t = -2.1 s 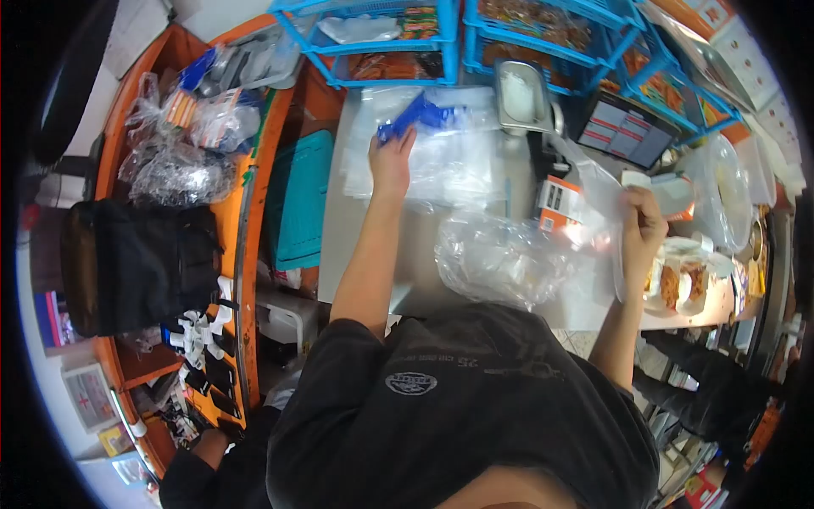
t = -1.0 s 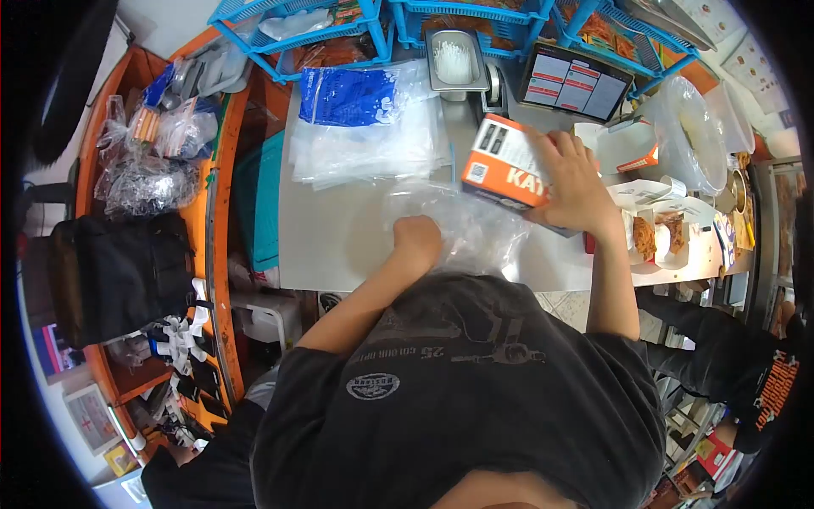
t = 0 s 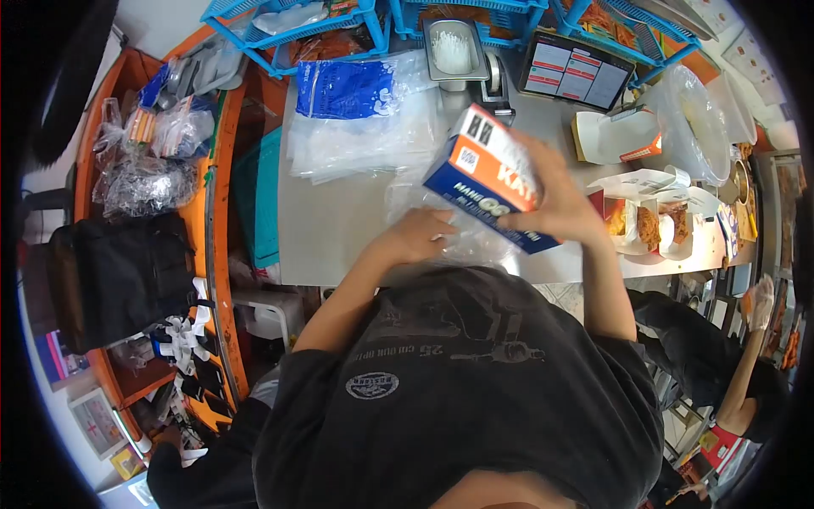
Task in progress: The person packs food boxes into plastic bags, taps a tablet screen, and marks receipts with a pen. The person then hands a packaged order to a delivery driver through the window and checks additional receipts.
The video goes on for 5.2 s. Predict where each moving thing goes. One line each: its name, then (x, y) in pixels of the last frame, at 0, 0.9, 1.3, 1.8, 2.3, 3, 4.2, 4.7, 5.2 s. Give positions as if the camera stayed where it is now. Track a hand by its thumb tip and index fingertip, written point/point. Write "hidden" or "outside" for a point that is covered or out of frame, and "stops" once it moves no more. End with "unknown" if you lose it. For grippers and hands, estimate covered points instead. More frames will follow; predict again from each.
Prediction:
orange and navy KATSU food box: (493, 176) (453, 203) (457, 200) (445, 210) stops
clear plastic carrier bag: (458, 233) (451, 210) (467, 209) (487, 183) (403, 222) (392, 234) (390, 235) (387, 235) (452, 192)
left hand: (440, 249)/(448, 225) (405, 214)/(399, 205) (474, 230)/(459, 220) (351, 213)/(357, 219) (307, 190)/(314, 196) (353, 199)/(343, 204) (351, 199)/(343, 204) (348, 197)/(342, 204) (350, 245)/(362, 230)
right hand: (508, 223)/(515, 135) (460, 233)/(444, 182) (509, 205)/(514, 203) (601, 149)/(584, 135) (553, 104)/(575, 102) (555, 95)/(575, 88) (555, 71)/(582, 66) (549, 84)/(574, 76) (544, 81)/(573, 77)

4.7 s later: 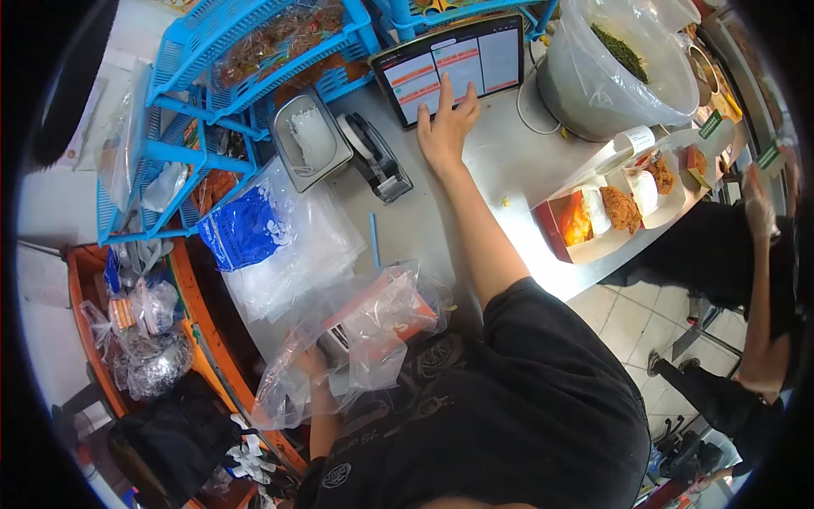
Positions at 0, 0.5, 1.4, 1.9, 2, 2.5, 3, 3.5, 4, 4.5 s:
orange and navy KATSU food box: (376, 322) (376, 322) (376, 322) (376, 322) (376, 322) (385, 315) (358, 376) (319, 429) (318, 423) (346, 365)
clear plastic carrier bag: (352, 340) (352, 342) (333, 360) (348, 342) (361, 321) (347, 299) (360, 361) (302, 421) (314, 419) (312, 351)
left hand: (300, 328)/(301, 330) (282, 449)/(296, 409) (269, 403)/(277, 398) (254, 376)/(268, 365) (319, 373)/(313, 362) (359, 364)/(351, 351) (326, 370)/(314, 365) (289, 437)/(244, 409) (350, 407)/(308, 354) (346, 378)/(359, 356)
right hand: (425, 109)/(449, 80) (419, 108)/(450, 81) (396, 336)/(377, 313) (445, 331)/(400, 282) (456, 311)/(432, 271) (431, 344)/(430, 262) (409, 374)/(385, 283) (336, 386)/(281, 371) (276, 463)/(274, 458) (268, 292)/(251, 290)

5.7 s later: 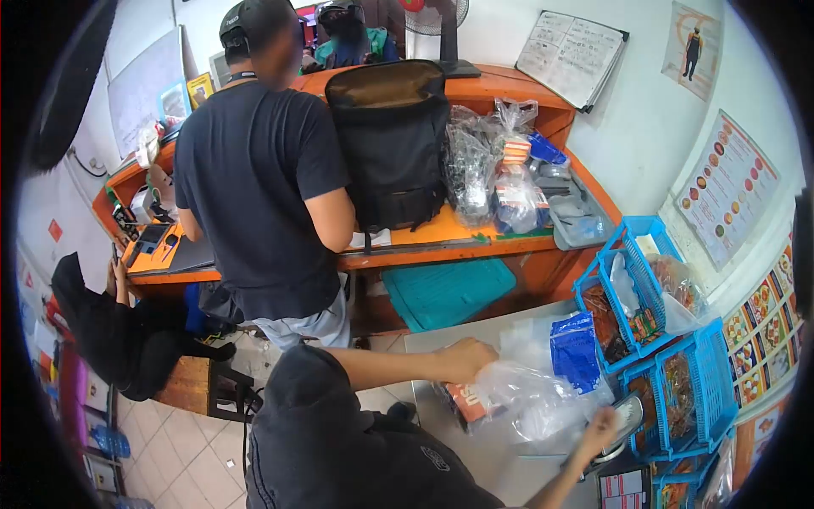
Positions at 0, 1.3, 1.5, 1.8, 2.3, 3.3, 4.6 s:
orange and navy KATSU food box: (468, 398) (472, 340) (471, 336) (474, 343) (475, 339) (473, 349) (457, 363)
clear plastic carrier bag: (519, 398) (491, 367) (492, 356) (485, 384) (482, 386) (484, 389) (475, 344)
left hand: (478, 377)/(487, 369) (486, 366)/(498, 361) (490, 361)/(502, 355) (479, 371)/(494, 365) (482, 372)/(492, 366) (489, 367)/(504, 359) (470, 347)/(475, 345)
right hand: (601, 414)/(607, 408) (559, 374)/(563, 370) (509, 363)/(511, 359) (510, 379)/(513, 377) (500, 369)/(504, 361) (503, 389)/(509, 384) (472, 350)/(473, 350)

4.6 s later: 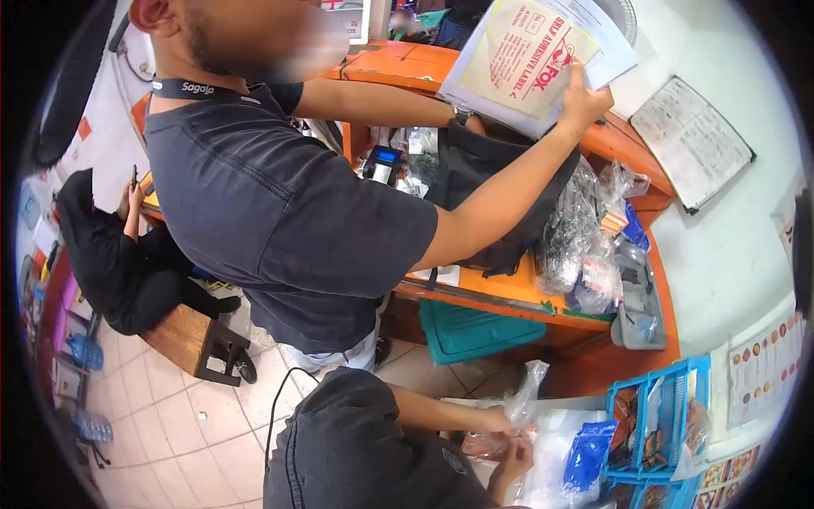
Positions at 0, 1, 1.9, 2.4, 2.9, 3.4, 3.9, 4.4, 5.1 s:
orange and navy KATSU food box: (490, 442) (500, 445) (498, 446) (497, 461) (531, 461) stops
clear plastic carrier bag: (511, 426) (504, 434) (496, 435) (504, 448) (529, 465) stops
bagged stack of small cream and orange boxes: (614, 218) (614, 218) (614, 218) (614, 218) (614, 218) (614, 220) (638, 325) (593, 370) (575, 373)
bagged red food box order: hidden hidden hidden hidden hidden (626, 231) (626, 231) (615, 231) (603, 232)
left hand: (511, 435)/(514, 431) (509, 439)/(514, 436) (489, 442)/(494, 438) (510, 451)/(509, 449) (639, 316)/(636, 312) (621, 202)/(613, 198) (636, 308)/(646, 305) (655, 252)/(657, 253) (606, 240)/(598, 224)
right hand: (513, 442)/(513, 440) (505, 447)/(501, 447) (508, 446)/(507, 447) (485, 487)/(485, 489) (606, 490)/(606, 493) (638, 400)/(641, 402) (643, 337)/(637, 333) (595, 391)/(606, 373) (574, 373)/(574, 374)

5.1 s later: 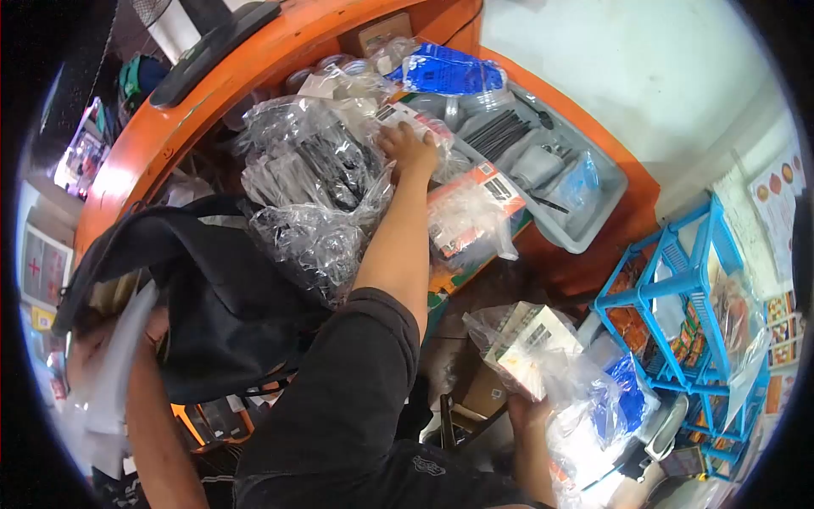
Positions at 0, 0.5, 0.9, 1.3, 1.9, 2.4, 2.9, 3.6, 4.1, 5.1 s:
orange and navy KATSU food box: (561, 478) (561, 478) (561, 478) (561, 478) (561, 478) (561, 478) (561, 478) (561, 478) (561, 478) (559, 397)
clear plastic carrier bag: (548, 480) (548, 480) (548, 480) (548, 480) (548, 480) (548, 480) (548, 480) (548, 480) (548, 480) (553, 409)
bagged stack of small cream and orange boxes: (532, 350) (532, 347) (527, 372) (513, 397) (507, 406) (515, 401) (521, 387) (541, 368) (508, 181) (427, 339)
bagged red food box order: (415, 132) (413, 132) (369, 104) (161, 26) (114, 148) (103, 153) (102, 160) (52, 357) (52, 357) hidden
left hand: (429, 135)/(401, 124) (416, 130)/(384, 119) (418, 86)/(402, 98) outside (139, 37)/(103, 81) (183, 70)/(132, 87) (144, 94)/(110, 115) (558, 278)/(629, 161) (481, 97)/(481, 130) (346, 302)/(343, 332)
right hand: (526, 376)/(531, 356) (534, 374)/(529, 355) (554, 400)/(527, 371) (547, 414)/(518, 385) (543, 422)/(515, 396) (542, 413)/(516, 391) (536, 372)/(510, 357) (557, 400)/(538, 377) (567, 492)/(574, 434) (589, 407)/(593, 395)

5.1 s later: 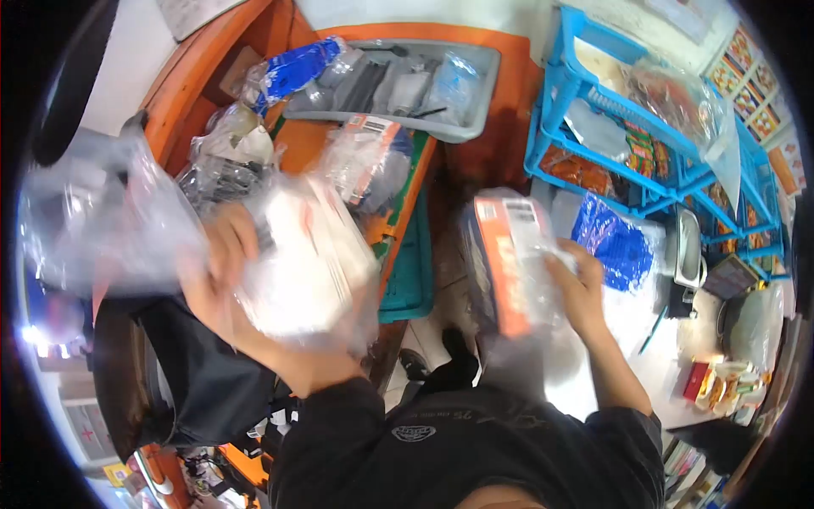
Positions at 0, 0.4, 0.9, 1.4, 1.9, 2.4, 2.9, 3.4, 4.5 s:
orange and navy KATSU food box: (511, 265) (403, 181) (376, 162) (376, 160) (379, 159) (375, 158) hidden hidden hidden
clear plastic carrier bag: (515, 280) (404, 191) (376, 169) (373, 166) (375, 166) (374, 163) hidden hidden hidden
bagged stack of small cream and orange boxes: (303, 261) (342, 348) (375, 334) (390, 329) (399, 331) (381, 220) (340, 150) (310, 141) (276, 190)
left hand: (193, 245)/(220, 274) (301, 340)/(310, 353) (342, 328)/(348, 339) (371, 325)/(374, 330) (379, 316)/(382, 316) (297, 208)/(328, 215) (374, 150)/(323, 136) (338, 137)/(283, 138) (467, 271)/(423, 211)
right hand: (549, 259)/(552, 247) (397, 175)/(402, 179) (359, 185)/(375, 171) (353, 215)/(370, 179) (360, 202)/(382, 158) (421, 166)/(415, 155) (399, 177)/(404, 160) (352, 156)/(364, 134) (595, 259)/(598, 243)

